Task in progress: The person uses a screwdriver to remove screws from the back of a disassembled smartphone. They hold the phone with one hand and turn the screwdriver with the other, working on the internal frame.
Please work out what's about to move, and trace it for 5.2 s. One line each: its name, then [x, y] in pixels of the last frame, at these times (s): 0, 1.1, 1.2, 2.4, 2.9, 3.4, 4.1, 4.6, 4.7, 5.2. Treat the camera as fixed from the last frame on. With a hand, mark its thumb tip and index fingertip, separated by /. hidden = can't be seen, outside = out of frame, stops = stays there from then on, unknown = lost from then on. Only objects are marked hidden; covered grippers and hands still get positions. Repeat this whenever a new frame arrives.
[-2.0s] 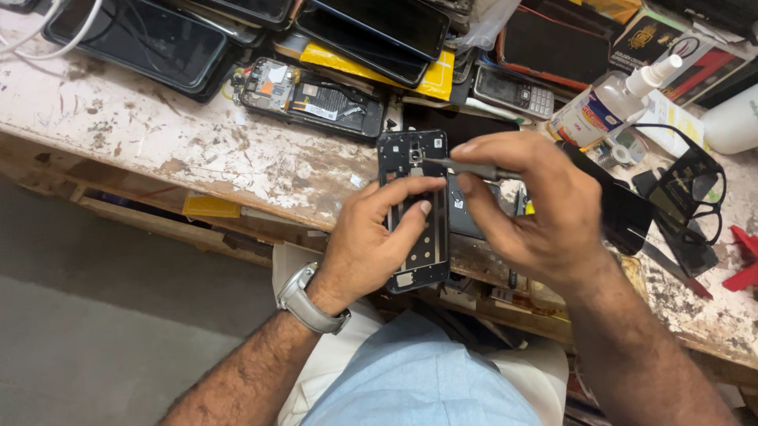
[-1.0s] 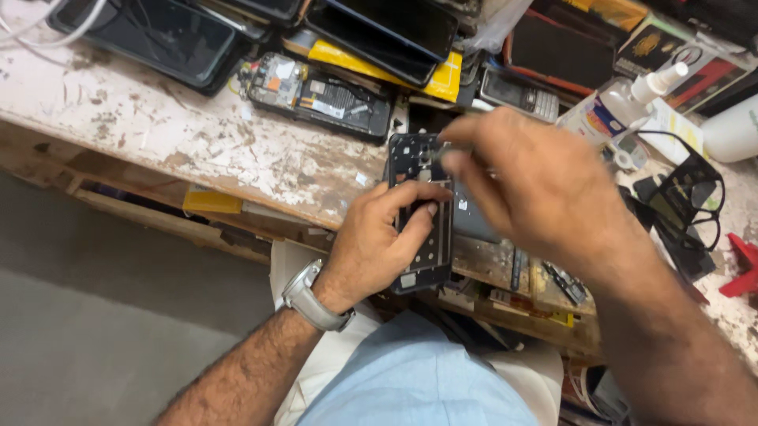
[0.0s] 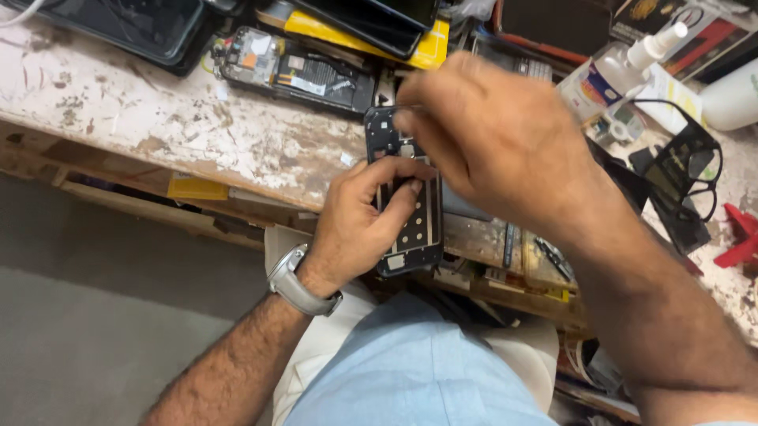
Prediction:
opened smartphone with exposed inner frame: [404, 192] [417, 187] [418, 188] [428, 164] [435, 161] [439, 164] [441, 167] stops
grey precision screwdriver: hidden [437, 115] [447, 113] [551, 169] [569, 169] [545, 175] [542, 179] [546, 180] stops
left hand: [409, 184]/[421, 170] [426, 185]/[433, 172] [427, 183]/[434, 172] [447, 164]/[452, 156] [454, 167]/[460, 157] [465, 175]/[467, 160] [464, 176]/[463, 165] stops
right hand: [412, 127]/[407, 95] [424, 128]/[433, 90] [435, 121]/[452, 89] [534, 173]/[554, 143] [550, 180]/[587, 152] [526, 184]/[564, 163] [520, 189]/[559, 163] stops

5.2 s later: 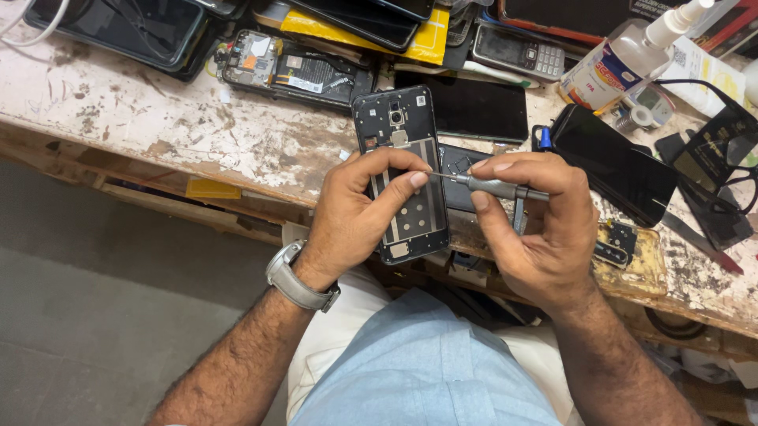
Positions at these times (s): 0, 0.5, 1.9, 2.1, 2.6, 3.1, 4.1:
opened smartphone with exposed inner frame: [400, 175] [381, 147] [385, 160] [391, 166] [391, 167] [393, 169] [397, 172]
grey precision screwdriver: [494, 187] [514, 213] [493, 200] [473, 196] [456, 197] [462, 199] [467, 202]
left hand: [422, 178]/[424, 170] [395, 173]/[391, 113] [402, 174]/[412, 159] [410, 179]/[418, 169] [405, 177]/[415, 171] [409, 176]/[416, 169] [415, 180]/[421, 171]
right hand: [476, 195]/[504, 171] [503, 218]/[523, 197] [491, 215]/[514, 205] [474, 210]/[495, 206] [453, 210]/[471, 206] [457, 212]/[481, 207] [463, 212]/[486, 206]

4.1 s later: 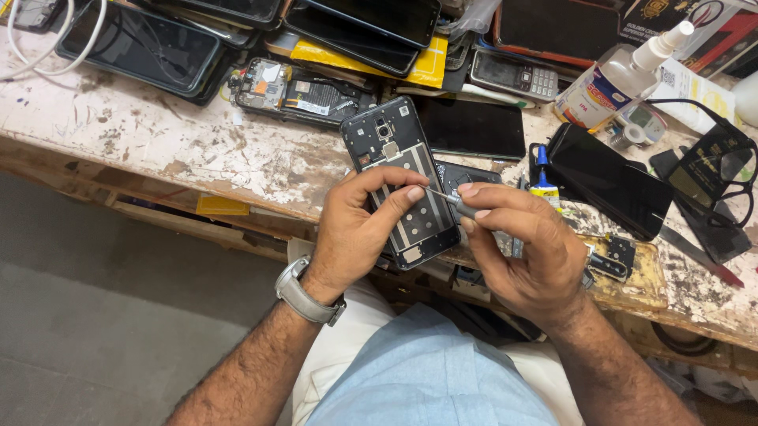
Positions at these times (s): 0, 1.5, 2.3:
opened smartphone with exposed inner frame: [400, 183] [386, 163] [380, 169]
grey precision screwdriver: [468, 211] [498, 214] [488, 210]
left hand: [418, 191]/[423, 183] [400, 190]/[405, 148] [396, 195]/[399, 150]
right hand: [464, 220]/[486, 214] [491, 220]/[504, 208] [490, 227]/[504, 201]

